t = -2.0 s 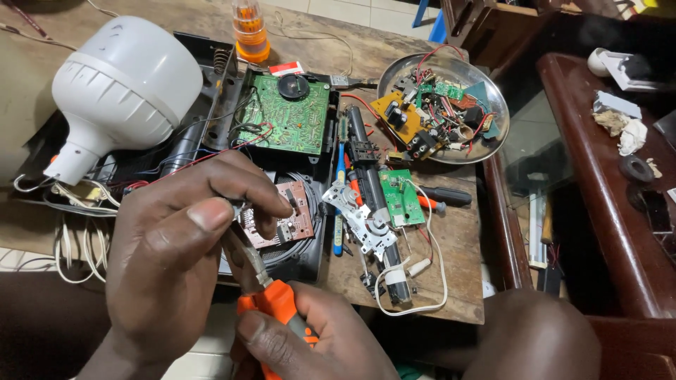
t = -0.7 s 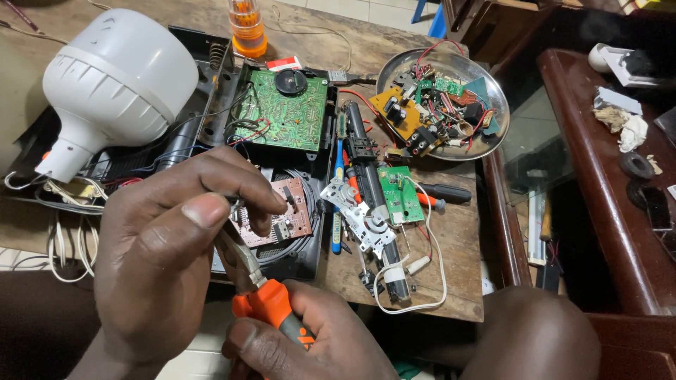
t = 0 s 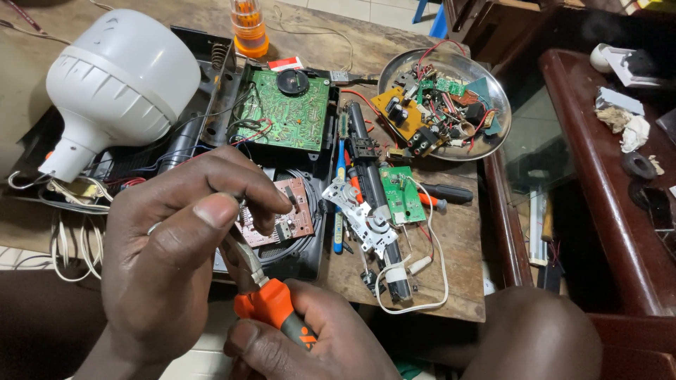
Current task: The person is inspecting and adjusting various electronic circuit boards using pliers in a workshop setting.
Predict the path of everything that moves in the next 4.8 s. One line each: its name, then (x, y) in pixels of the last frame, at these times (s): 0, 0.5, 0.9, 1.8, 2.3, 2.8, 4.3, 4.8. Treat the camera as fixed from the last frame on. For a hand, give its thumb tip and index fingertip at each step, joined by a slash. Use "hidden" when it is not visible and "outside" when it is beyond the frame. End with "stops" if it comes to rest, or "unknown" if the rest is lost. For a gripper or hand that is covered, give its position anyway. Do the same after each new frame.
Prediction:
orange-handled pliers: (268, 302) (269, 301) (263, 302) (255, 309) (255, 308) (258, 304) (481, 240) (469, 248)
perforated metal plate: (239, 204) (237, 204) (227, 204) (209, 212) (203, 216) (208, 222) (202, 166) (208, 150)
left hand: (219, 208)/(279, 210) (216, 209)/(277, 209) (203, 210)/(269, 200) (182, 206)/(258, 200) (172, 205)/(256, 206) (171, 211)/(267, 219) (228, 184)/(221, 143) (233, 167)/(199, 143)
right hand: (236, 328)/(241, 329) (235, 333)/(239, 334) (243, 335)/(224, 327) (251, 335)/(211, 342) (252, 328)/(215, 335) (250, 313)/(221, 318) (473, 249)/(507, 285) (447, 261)/(486, 291)

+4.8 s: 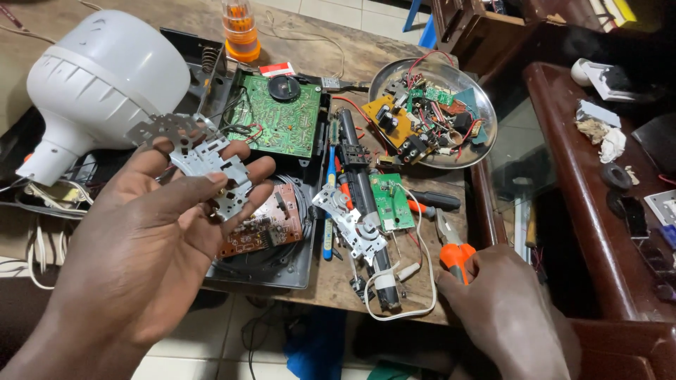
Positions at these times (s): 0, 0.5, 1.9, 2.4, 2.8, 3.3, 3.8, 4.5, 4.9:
orange-handled pliers: (457, 256) (454, 257) (452, 259) (451, 269) stops
perforated metal plate: (199, 158) (202, 161) (201, 164) (194, 161) (162, 145) (171, 157) (209, 207) (210, 205) (195, 187)
brown circuit board: (262, 221) (262, 221) (262, 221) (262, 221) (262, 221) (254, 219) (256, 220) (262, 216) (293, 212)
left hand: (224, 176)/(189, 151) (222, 176)/(213, 151) (217, 194)/(211, 155) (217, 183)/(207, 135) (188, 170)/(177, 112) (190, 186)/(205, 149) (224, 224)/(207, 224) (224, 219)/(211, 208) (202, 208)/(204, 198)
right hand: (436, 268)/(474, 299) (436, 272)/(470, 297) (444, 250)/(472, 288) (309, 264)/(319, 262) (285, 260)/(262, 229) (269, 248)/(258, 239) (281, 238)/(281, 224) (280, 245)/(270, 225) (320, 242)/(307, 223)

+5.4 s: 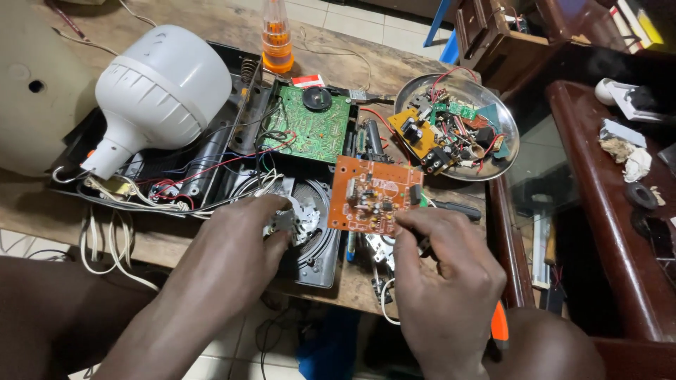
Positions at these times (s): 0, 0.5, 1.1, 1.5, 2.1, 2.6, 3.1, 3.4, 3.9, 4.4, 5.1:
brown circuit board: (374, 196) (344, 207) (316, 207) (297, 204) (294, 207) (288, 209) (289, 219) (292, 222) (292, 222) (279, 224) (279, 224)
yellow circuit board: (419, 137) (419, 137) (419, 137) (419, 137) (419, 137) (419, 137) (419, 139) (424, 135) (353, 124) (329, 190) (382, 249)
left hand: (283, 230)/(288, 208) (280, 198)/(296, 189) (302, 193)/(316, 182) (286, 189)/(293, 167) (287, 195)/(279, 166) (281, 196)/(269, 163) (277, 208)/(262, 170) (274, 215)/(267, 175) (274, 208)/(264, 190) (298, 188)/(316, 179) (365, 244)/(377, 233)
right hand: (405, 227)/(396, 214) (378, 238)/(369, 226) (387, 232)/(396, 235) (427, 222)/(433, 213) (432, 221)/(436, 210) (439, 185)/(462, 156) (436, 166)/(449, 155) (447, 167)/(455, 155) (404, 195)/(413, 174) (401, 259)/(415, 244) (407, 255)/(422, 229)

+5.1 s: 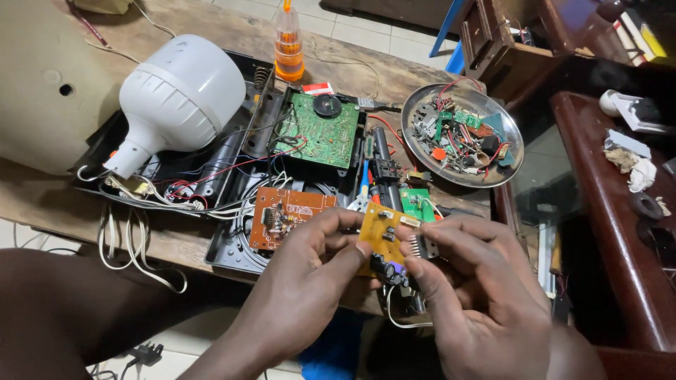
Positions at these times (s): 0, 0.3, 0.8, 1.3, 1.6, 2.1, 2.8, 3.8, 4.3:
yellow circuit board: (389, 243) (390, 236) (390, 240) (389, 237) (389, 241) (387, 240) (385, 238) (378, 233) (357, 206)
black chip with metal tab: (424, 246) (402, 243) (399, 241) (397, 243) (396, 246) (394, 244) (395, 243) (445, 230) (469, 231)
left hand: (371, 242)/(383, 233) (376, 249)/(390, 235) (379, 253)/(398, 236) (377, 258)/(396, 241) (376, 256)/(396, 243) (377, 255)/(397, 247) (375, 255)/(393, 245) (346, 232)/(358, 219) (323, 212)/(320, 195)
right hand: (412, 252)/(427, 227) (396, 256)/(415, 244) (399, 251)/(422, 238) (397, 258)/(416, 252) (399, 269)/(416, 253) (395, 250)/(412, 248) (396, 260)/(415, 247) (444, 237)/(464, 232) (473, 240)/(487, 227)

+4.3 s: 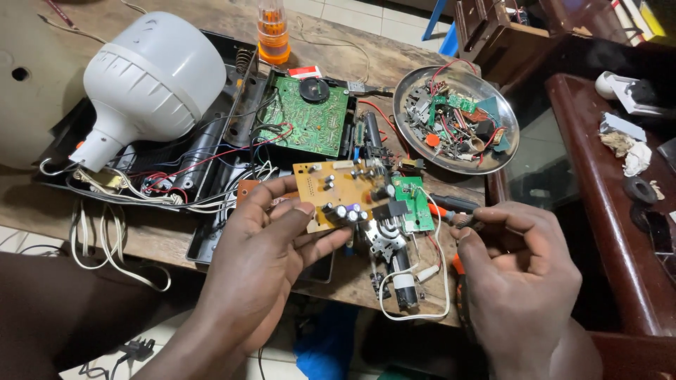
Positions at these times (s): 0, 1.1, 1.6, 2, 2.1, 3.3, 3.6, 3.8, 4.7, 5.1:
yellow circuit board: (344, 196) (307, 174) (311, 176) (335, 191) stops
small green circuit board with wires: (412, 203) (412, 201) (419, 192) (452, 182) (453, 181) (442, 184) (442, 178) (449, 176) (473, 176) (480, 175)
left hand: (309, 204)/(306, 185) (285, 193)/(273, 164) (286, 196)/(278, 167) (311, 214)/(297, 177) (313, 218)/(303, 179) (305, 201)/(298, 170) (283, 187)/(287, 171) (286, 189)/(292, 176) (340, 230)/(347, 230) (367, 315)/(377, 303)
right hand: (467, 229)/(482, 216) (421, 238)/(420, 213) (441, 221)/(436, 210) (465, 211)/(472, 204) (467, 211)/(474, 206) (458, 215)/(467, 207) (457, 214)/(466, 208) (468, 213)/(475, 208) (491, 218)/(500, 216) (493, 217)/(502, 218)

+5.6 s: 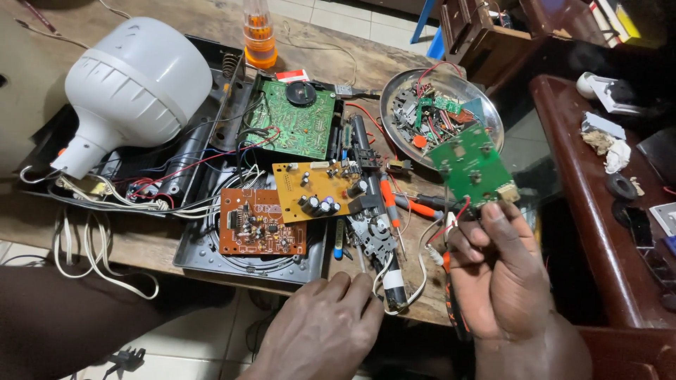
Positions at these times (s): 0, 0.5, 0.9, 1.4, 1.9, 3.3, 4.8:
small green circuit board with wires: (472, 168) (528, 166) (521, 167) (523, 166) (560, 174) (317, 182) (289, 169)
left hand: (364, 313)/(366, 309) (351, 306)/(369, 293) (367, 314)/(373, 300) (353, 300)/(364, 284) (358, 296)/(361, 291) (306, 195)/(320, 192) (300, 192)/(300, 172)
right hand: (489, 211)/(496, 211) (535, 213)/(540, 226) (528, 213)/(534, 216) (532, 214)/(539, 224) (553, 220)/(532, 211) (425, 247)/(426, 236) (384, 245)/(382, 231)

